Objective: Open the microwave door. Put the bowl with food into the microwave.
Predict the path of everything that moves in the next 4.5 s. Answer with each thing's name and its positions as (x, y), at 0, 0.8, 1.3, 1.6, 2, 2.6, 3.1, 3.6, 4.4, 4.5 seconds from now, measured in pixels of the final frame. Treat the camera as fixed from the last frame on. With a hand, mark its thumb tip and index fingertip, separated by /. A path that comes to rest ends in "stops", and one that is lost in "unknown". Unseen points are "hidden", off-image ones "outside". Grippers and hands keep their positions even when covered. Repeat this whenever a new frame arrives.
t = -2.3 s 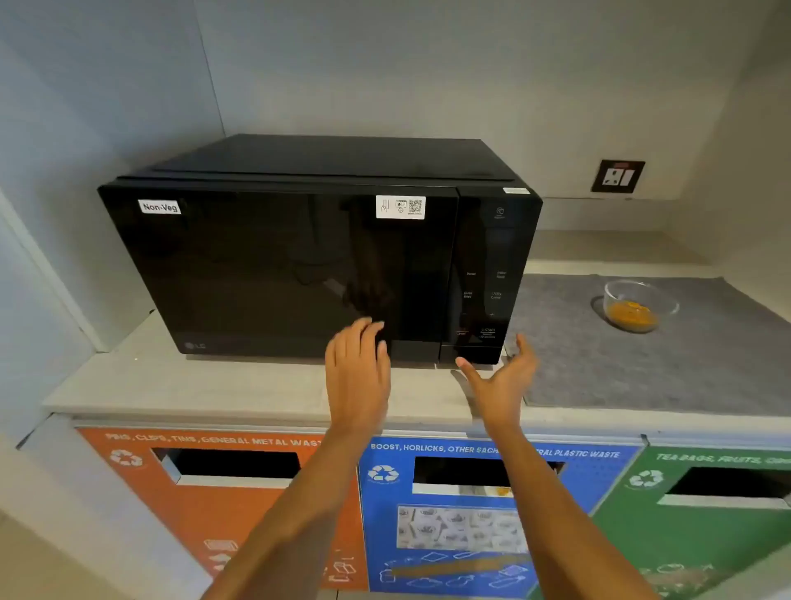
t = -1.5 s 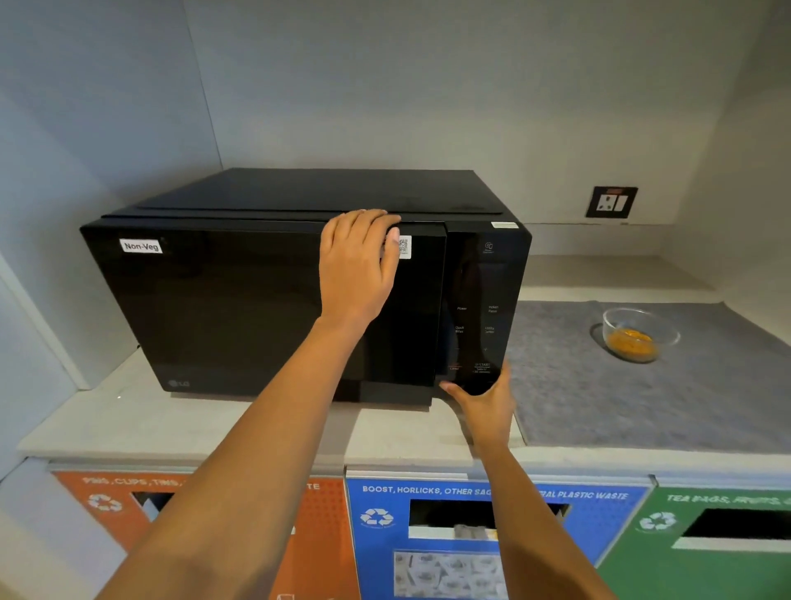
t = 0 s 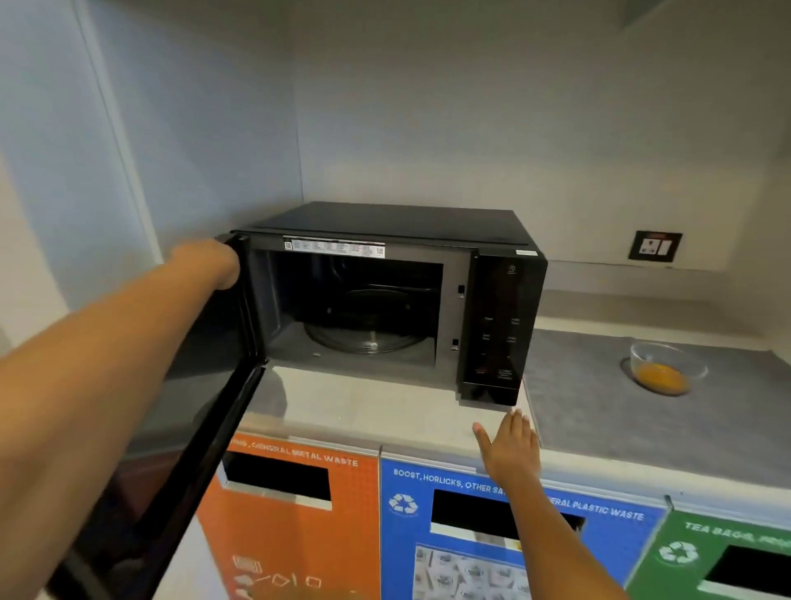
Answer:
black microwave door: (173, 427) (145, 366) (147, 359) (152, 357) (171, 357) stops
left hand: (212, 280)/(210, 278) (184, 286)/(178, 254) (190, 277)/(181, 249) (194, 276)/(188, 246) (259, 340)/(251, 304) (421, 370)/(428, 352) (594, 375)/(606, 350) (655, 393)/(627, 333) (668, 394)/(637, 338) (667, 393)/(636, 337)
right hand: (476, 424)/(511, 408) (479, 423)/(512, 406) (480, 423)/(512, 406) (480, 424)/(512, 407) (488, 422)/(513, 407) (548, 395)/(551, 389) (635, 371)/(655, 364) (661, 391)/(703, 348) (658, 393)/(683, 356) (656, 392)/(681, 354)

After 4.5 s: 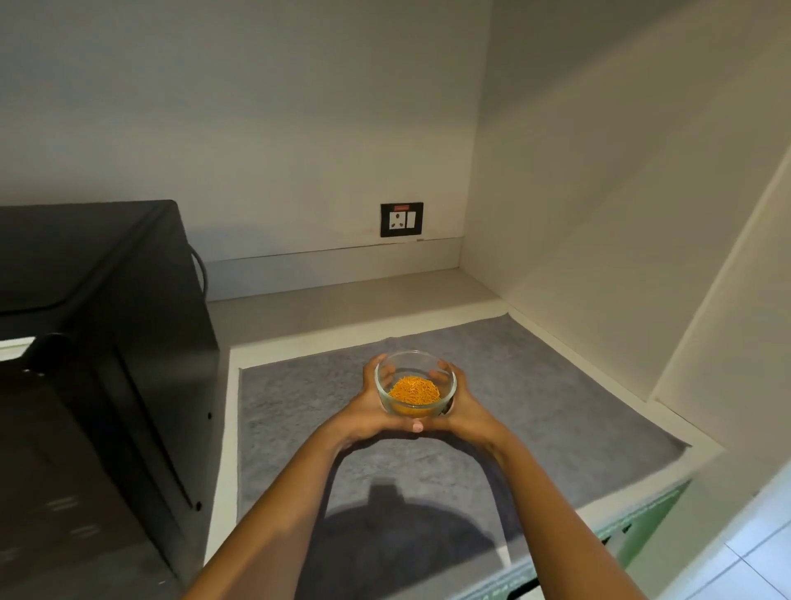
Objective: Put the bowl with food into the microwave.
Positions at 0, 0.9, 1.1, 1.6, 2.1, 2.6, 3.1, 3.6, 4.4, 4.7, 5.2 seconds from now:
glass bowl with orange food: (415, 385) outside outside outside outside outside outside outside outside outside outside
left hand: (422, 432)/(385, 354) outside/(232, 500) outside/(115, 576) outside outside outside outside outside outside outside outside
right hand: (410, 435)/(431, 365) outside/(316, 522) outside/(208, 595) outside outside outside outside outside outside outside outside

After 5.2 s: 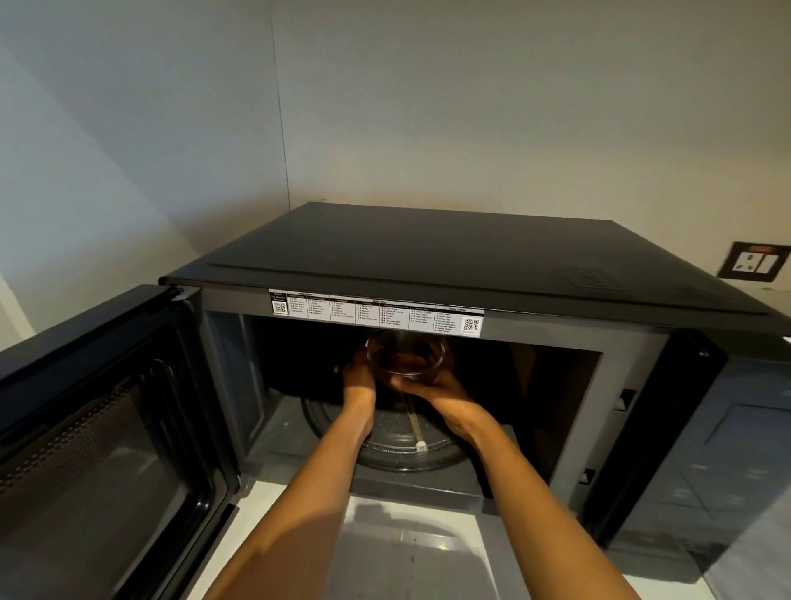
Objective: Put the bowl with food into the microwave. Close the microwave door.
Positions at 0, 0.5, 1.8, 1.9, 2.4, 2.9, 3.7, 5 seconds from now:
black microwave door: (105, 458) (105, 458) (105, 458) (105, 458) outside (24, 595) (381, 461) (369, 400)
glass bowl with orange food: (407, 358) (405, 359) (421, 407) (421, 407) (421, 407) (421, 407) hidden hidden
left hand: (368, 347)/(373, 345) (367, 347)/(373, 344) (303, 395)/(311, 366) (266, 397)/(275, 362) outside (16, 424)/outside (726, 582)/(710, 466) (608, 386)/(601, 327)
right hand: (391, 385)/(397, 359) (398, 388)/(408, 361) (510, 558)/(523, 494) (536, 590)/(549, 524) outside/(590, 577) outside/(590, 584) outside/(601, 589) (631, 593)/(641, 554)

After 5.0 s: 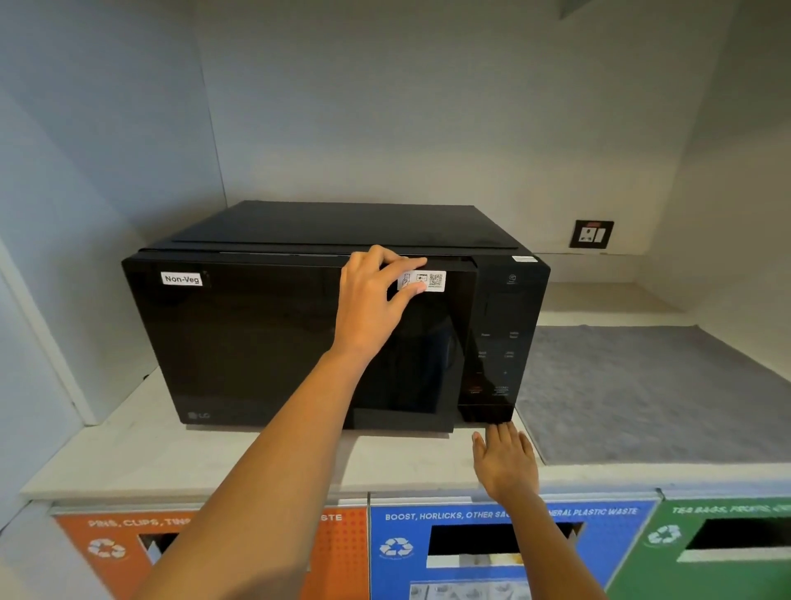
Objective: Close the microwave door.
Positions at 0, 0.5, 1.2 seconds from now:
right hand: (475, 433)/(488, 416) (475, 433)/(487, 416) (483, 447)/(495, 423)

